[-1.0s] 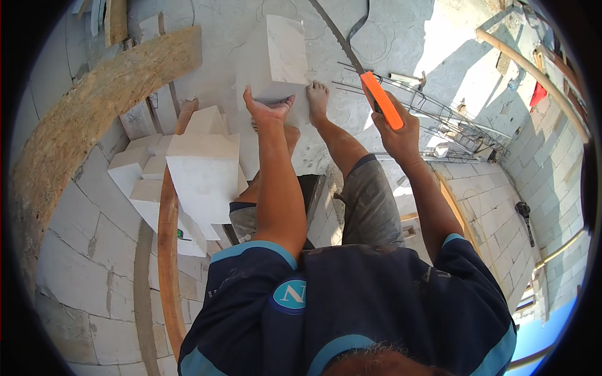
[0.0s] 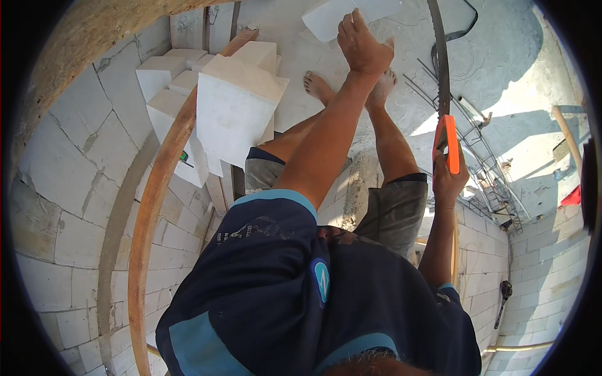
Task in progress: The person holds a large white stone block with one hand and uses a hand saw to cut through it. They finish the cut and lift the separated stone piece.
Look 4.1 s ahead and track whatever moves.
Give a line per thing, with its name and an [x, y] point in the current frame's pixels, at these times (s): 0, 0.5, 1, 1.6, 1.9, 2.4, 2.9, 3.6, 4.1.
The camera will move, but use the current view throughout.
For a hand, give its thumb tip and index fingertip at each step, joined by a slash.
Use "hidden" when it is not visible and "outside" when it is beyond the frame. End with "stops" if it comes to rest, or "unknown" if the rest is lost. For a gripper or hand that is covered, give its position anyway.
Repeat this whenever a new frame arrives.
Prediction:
large white stone block: [346, 17] outside outside outside outside outside outside outside [356, 64]
hand saw with orange handle: [444, 99] [456, 86] [443, 71] [424, 47] [424, 61] [413, 49] [411, 44] [454, 62] [443, 13]
left hand: [392, 40]/[348, 13] outside outside outside outside outside outside [347, 12]/outside [341, 90]/[304, 36]
right hand: [439, 152]/[451, 137] [439, 135]/[451, 120] [429, 130]/[437, 111] [427, 101]/[428, 78] [426, 113]/[430, 90] [416, 103]/[419, 81] [408, 88]/[413, 70] [437, 112]/[452, 94] [425, 70]/[438, 54]

